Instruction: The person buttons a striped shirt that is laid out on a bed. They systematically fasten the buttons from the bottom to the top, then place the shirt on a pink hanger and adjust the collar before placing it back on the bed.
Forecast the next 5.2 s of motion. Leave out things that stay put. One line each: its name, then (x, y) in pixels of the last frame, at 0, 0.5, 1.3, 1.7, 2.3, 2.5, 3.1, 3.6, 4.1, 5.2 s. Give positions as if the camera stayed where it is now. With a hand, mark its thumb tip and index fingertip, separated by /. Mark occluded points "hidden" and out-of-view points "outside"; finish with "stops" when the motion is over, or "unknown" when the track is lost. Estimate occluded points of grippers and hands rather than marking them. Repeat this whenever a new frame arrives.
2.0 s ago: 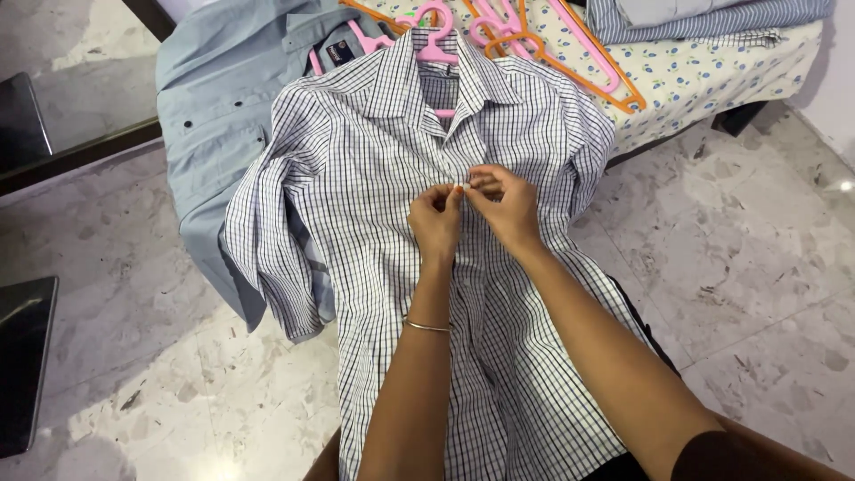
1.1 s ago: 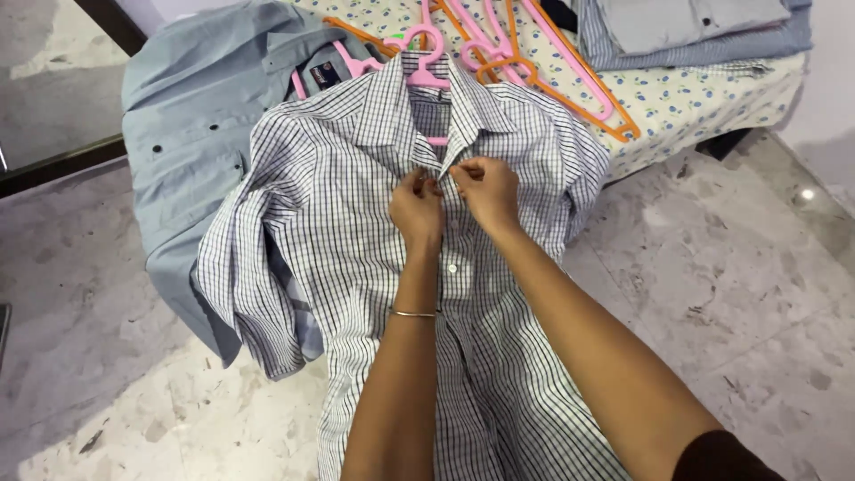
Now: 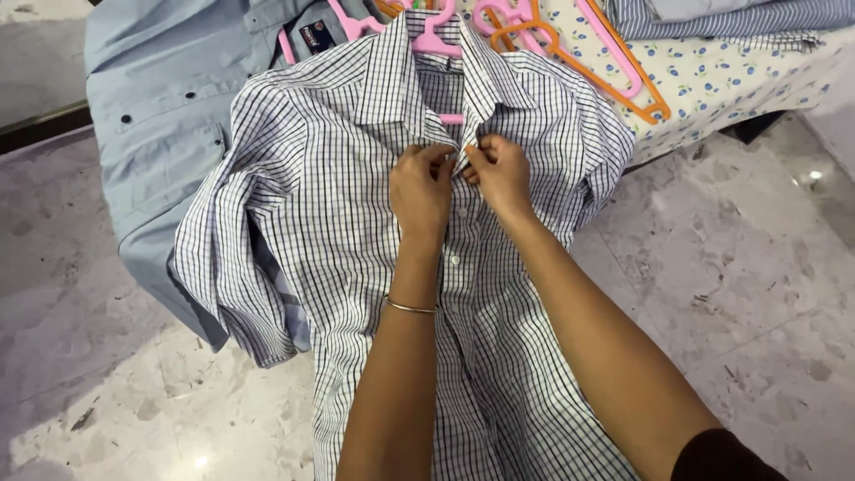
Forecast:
left hand: (447, 161)/(443, 149) (446, 155)/(441, 153) (445, 152)/(445, 151) (444, 152)/(443, 152) (446, 153)/(444, 151) (446, 154)/(445, 151) (446, 152)/(445, 151) (445, 150)/(444, 145) (447, 148)/(445, 146) (439, 145)/(442, 145)

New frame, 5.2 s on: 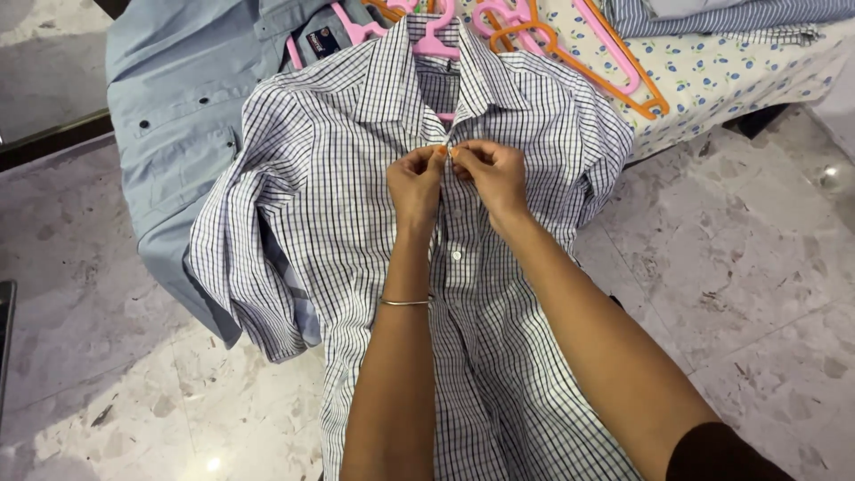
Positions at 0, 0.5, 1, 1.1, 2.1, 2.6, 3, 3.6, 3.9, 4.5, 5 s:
white checked shirt: (449, 255) (449, 255) (449, 255) (448, 253) (448, 253) (448, 256) (449, 256) (448, 253) (449, 243) (449, 216) (448, 183)
pink plastic hanger: (433, 59) (433, 59) (433, 59) (433, 59) (433, 59) (433, 59) (433, 59) (433, 59) (433, 59) (435, 47) outside
left hand: (440, 148)/(443, 148) (439, 150)/(443, 154) (439, 149)/(443, 154) (438, 147)/(442, 152) (439, 148)/(441, 149) (437, 148)/(444, 151) (437, 149)/(444, 150) (442, 146)/(444, 148) (434, 116)/(430, 116) (409, 44)/(414, 33) outside
right hand: (456, 152)/(453, 147) (450, 159)/(451, 147) (450, 159)/(452, 145) (450, 157)/(452, 144) (452, 157)/(455, 144) (448, 154)/(451, 143) (447, 155)/(451, 145) (463, 138)/(463, 139) (477, 77)/(486, 76) (460, 57)/(459, 30) outside

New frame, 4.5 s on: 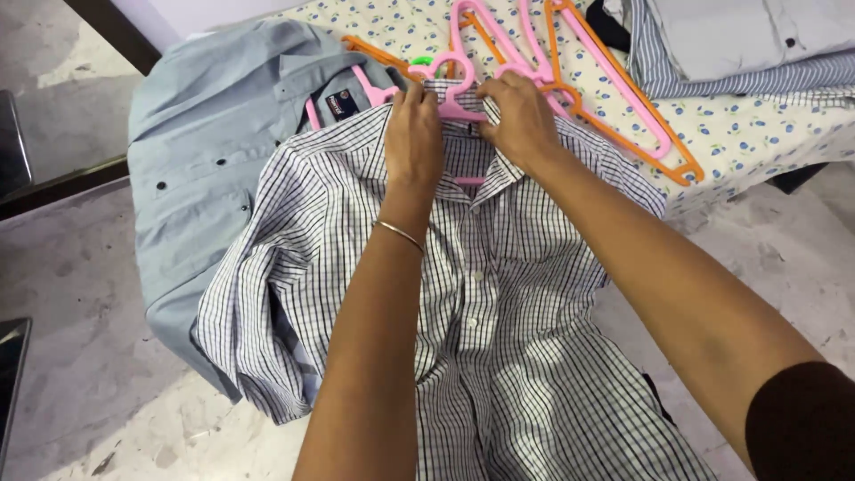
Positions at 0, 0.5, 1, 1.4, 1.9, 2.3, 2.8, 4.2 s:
white checked shirt: (468, 294) (470, 272) (610, 292) hidden hidden hidden hidden hidden
pink plastic hanger: (456, 119) (469, 51) hidden hidden hidden hidden hidden hidden
left hand: (429, 117)/(434, 106) (440, 48)/(439, 22) unknown
right hand: (481, 129)/(481, 102) (500, 56)/(500, 41) unknown

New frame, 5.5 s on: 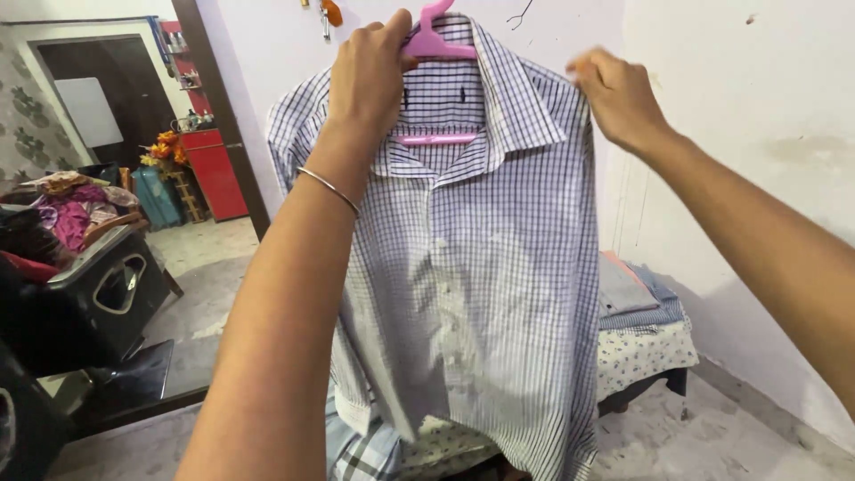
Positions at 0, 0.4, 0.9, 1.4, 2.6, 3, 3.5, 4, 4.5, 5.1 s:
white checked shirt: (457, 261) (469, 248) (464, 265) (467, 253) (535, 262) (531, 260) (517, 250) (533, 263) (522, 264) (523, 277)
pink plastic hanger: (432, 60) (441, 65) (448, 88) (454, 75) (520, 87) (520, 92) (526, 88) (536, 89) (524, 96) (517, 109)
left hand: (412, 53)/(401, 35) (423, 61)/(411, 40) (431, 79)/(420, 57) (434, 74)/(422, 49) (407, 160)/(398, 145) (385, 160)/(388, 150) (371, 133)/(368, 120) (395, 130)/(390, 123) (440, 114)/(434, 117) (440, 117)/(442, 110)
right hand: (572, 74)/(568, 79) (534, 72)/(535, 68) (546, 91)/(537, 102) (495, 76)/(514, 70) (542, 77)/(556, 80) (547, 80)/(559, 80) (553, 78)/(561, 95) (559, 79)/(563, 92) (549, 85)/(554, 101) (543, 98)/(547, 101)

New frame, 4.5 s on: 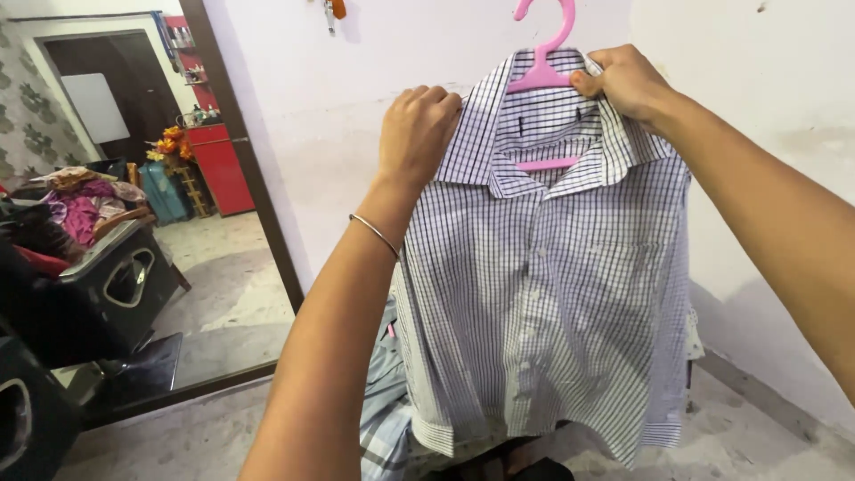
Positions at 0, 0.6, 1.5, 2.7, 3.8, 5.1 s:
white checked shirt: (541, 261) (542, 273) (520, 282) (505, 283) (530, 229) (520, 88)
pink plastic hanger: (542, 90) (534, 103) (510, 112) (504, 118) (528, 66) outside
left hand: (458, 109)/(452, 113) (458, 112)/(459, 105) (486, 105)/(482, 92) (485, 117)/(470, 92) (404, 121)/(392, 110) (454, 26)/(450, 27)
right hand: (568, 79)/(573, 94) (562, 92)/(564, 95) (532, 116)/(548, 75) (556, 123)/(567, 112) (645, 77)/(651, 62) outside

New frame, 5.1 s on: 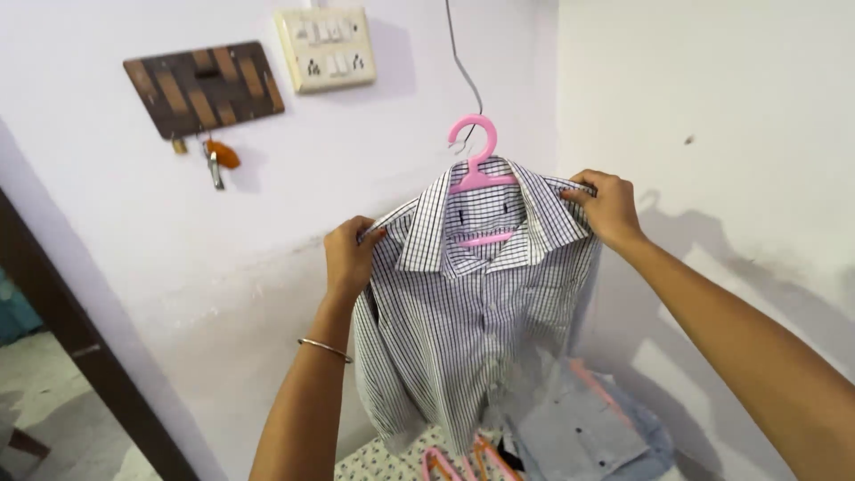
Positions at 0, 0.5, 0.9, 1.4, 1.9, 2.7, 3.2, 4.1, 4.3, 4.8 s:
white checked shirt: (478, 307) (542, 292) (577, 353) (602, 414) outside hidden hidden hidden hidden hidden
pink plastic hanger: (477, 188) (549, 141) (617, 153) (732, 205) outside hidden hidden hidden hidden hidden
left hand: (382, 228)/(377, 226) (433, 184)/(428, 180) (482, 182)/(478, 180) (564, 198)/(563, 192) (652, 333)/(654, 328) unknown
right hand: (563, 193)/(569, 187) (666, 159)/(676, 152) (783, 197)/(803, 190) outside outside unknown

